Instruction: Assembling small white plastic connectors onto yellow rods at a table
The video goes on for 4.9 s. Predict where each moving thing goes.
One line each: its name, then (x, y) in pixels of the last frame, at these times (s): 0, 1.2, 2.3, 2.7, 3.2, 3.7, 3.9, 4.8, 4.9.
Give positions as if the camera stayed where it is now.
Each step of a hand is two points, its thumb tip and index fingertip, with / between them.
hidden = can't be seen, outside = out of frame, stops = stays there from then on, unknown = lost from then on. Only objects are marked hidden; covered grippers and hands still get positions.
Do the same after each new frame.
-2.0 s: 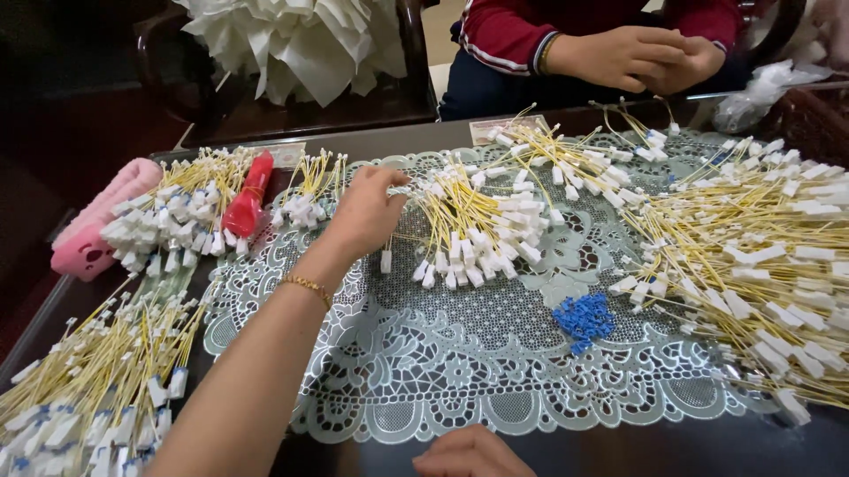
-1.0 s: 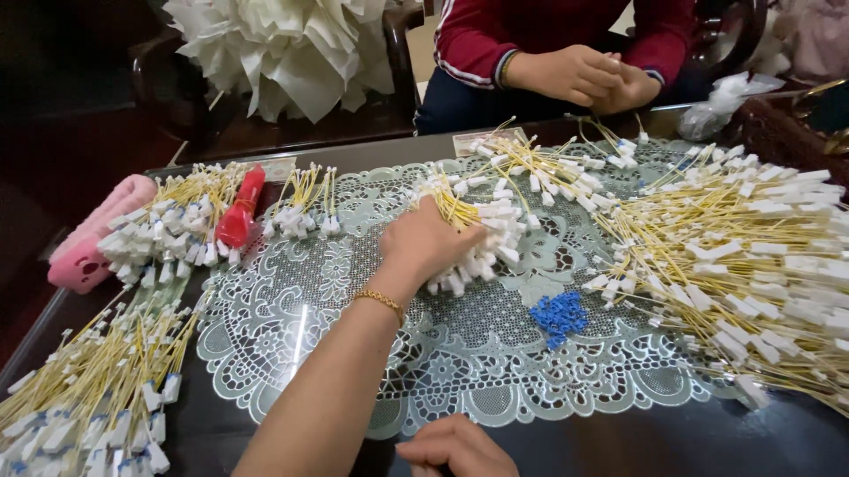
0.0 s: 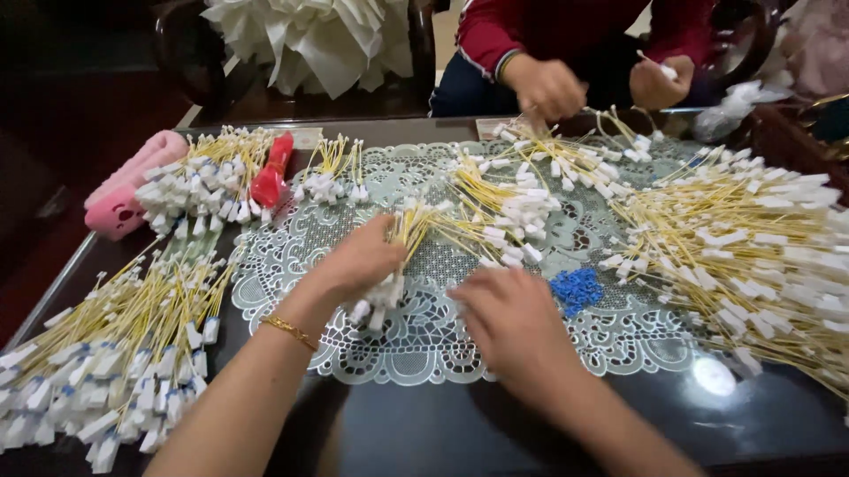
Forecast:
small bunch of yellow wires with white connectors: (395, 258) (421, 306) (330, 384) stops
medium bunch of yellow wires with white connectors: (501, 209) (474, 203) (487, 212) stops
yellow wire with white connector: hidden hidden hidden hidden hidden (397, 333) (375, 289) (425, 322) (428, 324)
tiny blue plastic clip: hidden hidden hidden (563, 339) (545, 356) (432, 331) (411, 322) (396, 348) (396, 348)
left hand: (407, 262)/(398, 230) (419, 316)/(429, 298) (359, 376)/(359, 346) (386, 362)/(371, 339) (379, 334)/(373, 321) (380, 352)/(380, 333) (327, 312)/(334, 304) (374, 364)/(387, 352) (373, 360)/(386, 350)
right hand: (459, 310)/(450, 296) (488, 200)/(484, 201) (558, 340)/(564, 340) (569, 339)/(571, 343) (543, 372)/(541, 357) (434, 349)/(435, 326) (407, 338)/(412, 319) (402, 364)/(396, 350) (402, 369)/(395, 351)

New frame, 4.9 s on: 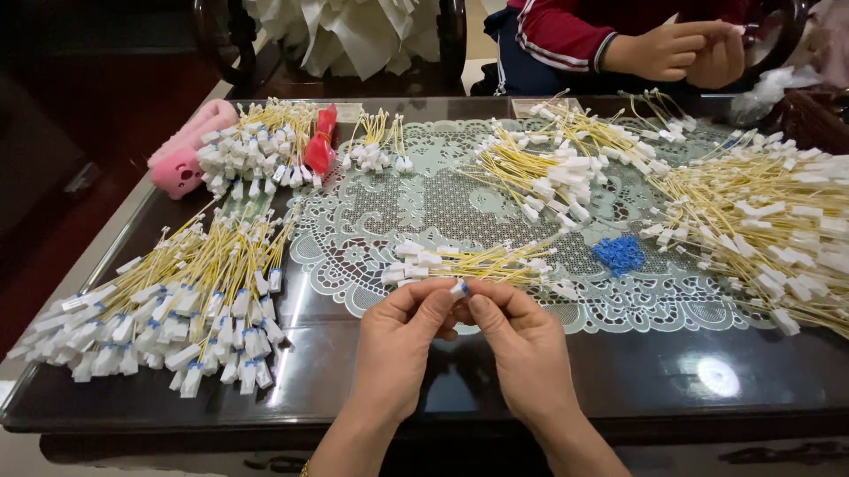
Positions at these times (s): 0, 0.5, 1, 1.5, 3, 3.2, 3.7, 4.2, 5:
yellow wire with white connector: (491, 268) (483, 272) (410, 207) (421, 208) stops
yellow wire with white connector: hidden hidden hidden (447, 263) (505, 255) (493, 267) (476, 269) (506, 270) (510, 282)
tiny blue plastic clip: (464, 286) (451, 285) (380, 212) (394, 216) stops
tiny blue plastic clip: hidden hidden hidden hidden hidden hidden (629, 272) (618, 268) (492, 301)
left hand: (449, 292)/(457, 287) (440, 287)/(446, 283) (374, 200)/(378, 207) (424, 268)/(428, 261) (484, 269)/(486, 251) (474, 281)/(478, 261) (449, 276)/(453, 257) (474, 298)/(479, 278) (486, 314)/(495, 293)
right hand: (475, 301)/(464, 288) (457, 301)/(448, 287) (491, 301)/(477, 288) (494, 296)/(484, 276) (616, 271)/(623, 274) (625, 276)/(625, 269) (639, 281)/(634, 273) (622, 279)/(617, 280) (501, 313)/(491, 301)

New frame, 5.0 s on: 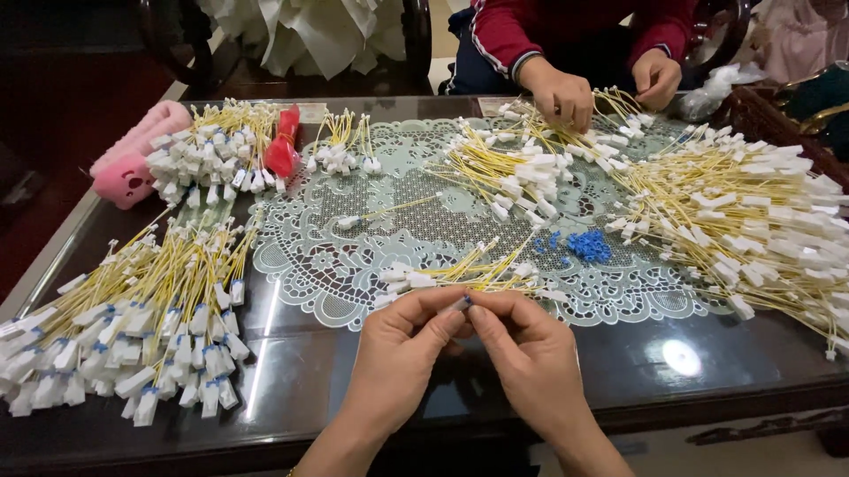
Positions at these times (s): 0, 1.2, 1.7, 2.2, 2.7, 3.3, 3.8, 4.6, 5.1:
yellow wire with white connector: (484, 281) (395, 199) (389, 203) stops
yellow wire with white connector: hidden hidden hidden (471, 283) (449, 249) (472, 268) (470, 287) stops
tiny blue plastic clip: (467, 301) hidden (372, 214) stops
tiny blue plastic clip: hidden hidden hidden hidden (564, 248) (538, 266) (464, 280) (453, 287) (451, 281)
left hand: (461, 315)/(470, 292) (373, 208)/(379, 206) (435, 293)/(429, 288) (430, 299)/(432, 289) (428, 264)/(429, 243) (435, 264)/(447, 242) (430, 281)/(435, 274) (432, 289)/(439, 283) (434, 291)/(437, 283)
right hand: (477, 313)/(466, 301) (523, 303)/(510, 287) (547, 306)/(534, 292) (596, 270)/(590, 259) (568, 257)/(564, 266) (545, 274)/(538, 266) (467, 292)/(464, 288) (458, 299)/(454, 278) (459, 300)/(459, 268)

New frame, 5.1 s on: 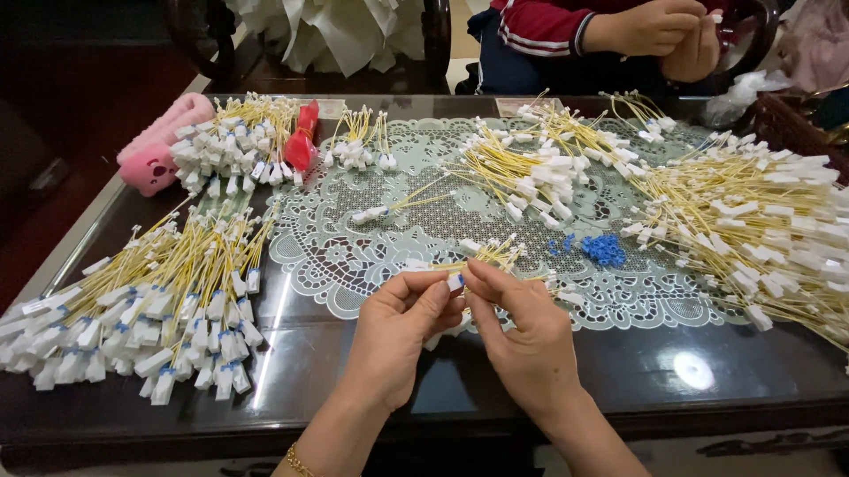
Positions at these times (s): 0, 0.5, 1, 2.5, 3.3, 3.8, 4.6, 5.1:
yellow wire with white connector: (484, 284) (484, 287) (485, 282) (413, 202) stops
yellow wire with white connector: hidden hidden hidden hidden (481, 256) (463, 256) (485, 285) (491, 291)
tiny blue plastic clip: (462, 278) (465, 283) (465, 279) hidden (393, 218) stops
tiny blue plastic clip: hidden hidden hidden hidden hidden (564, 247) (509, 278) (514, 279)
left hand: (444, 288)/(447, 281) (450, 287)/(453, 282) (460, 285)/(464, 278) (413, 228)/(426, 218) (447, 254)/(457, 240) (423, 263)/(436, 244) (469, 310)/(471, 286) (473, 317)/(478, 292)
right hand: (469, 298)/(470, 266) (472, 293)/(474, 272) (478, 293)/(475, 277) (544, 270)/(547, 264) (598, 255)/(589, 248) (577, 256)/(567, 252) (513, 289)/(512, 278) (524, 295)/(517, 285)

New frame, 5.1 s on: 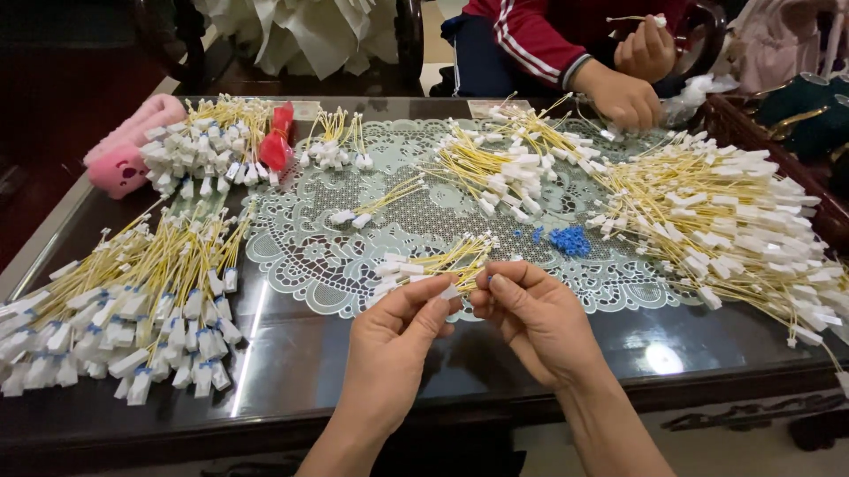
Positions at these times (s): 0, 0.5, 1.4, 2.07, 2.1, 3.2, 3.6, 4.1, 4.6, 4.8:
yellow wire with white connector: (464, 278) (469, 286) (463, 288) (464, 289) (464, 289) (376, 195) stops
tiny blue plastic clip: (487, 268) (469, 285) (459, 293) (460, 291) (460, 291) (381, 188) (370, 211) stops
left hand: (448, 303)/(453, 280) (458, 314)/(461, 291) (446, 308)/(449, 288) (450, 312)/(454, 292) (450, 312)/(454, 293) (381, 200)/(387, 192) (361, 215)/(370, 209) (405, 256)/(397, 266) (421, 279)/(412, 274) (418, 281)/(414, 276)
right hand: (496, 282)/(489, 274) (474, 289)/(480, 288) (466, 305)/(460, 290) (464, 304)/(461, 293) (464, 304)/(461, 293) (480, 357)/(467, 341) (514, 398)/(492, 386) (504, 376)/(488, 366) (511, 354)/(491, 340) (552, 278)/(540, 267)

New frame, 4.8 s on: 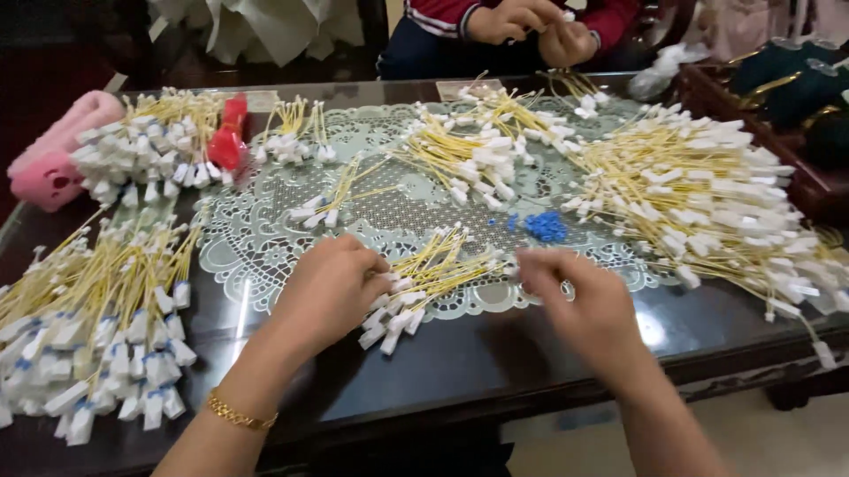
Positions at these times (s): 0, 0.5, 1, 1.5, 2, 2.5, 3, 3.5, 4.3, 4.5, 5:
yellow wire with white connector: (414, 268) (372, 244) (437, 252) (419, 279) (416, 281) (413, 282) (409, 281) (344, 189) stops
yellow wire with white connector: hidden hidden hidden hidden hidden hidden hidden hidden (423, 286) (425, 286) (414, 268)
tiny blue plastic clip: hidden (489, 221) (429, 263) (415, 285) (412, 289) (412, 289) (407, 289) hidden hidden hidden hidden
left hand: (386, 284)/(382, 278) (339, 272)/(345, 255) (378, 285)/(387, 271) (400, 306)/(406, 286) (397, 309)/(404, 293) (397, 308)/(403, 291) (395, 296)/(401, 281) (328, 212)/(338, 204) (423, 317)/(428, 299) (416, 307)/(424, 295) (382, 274)/(392, 266)
right hand: (525, 274)/(512, 262) (488, 217)/(489, 224) (433, 274)/(433, 264) (422, 296)/(415, 289) (421, 301)/(410, 284) (415, 307)/(410, 287) (418, 312)/(409, 284) (460, 292)/(449, 272) (432, 302)/(434, 299) (429, 297)/(435, 295) (528, 229)/(518, 225)

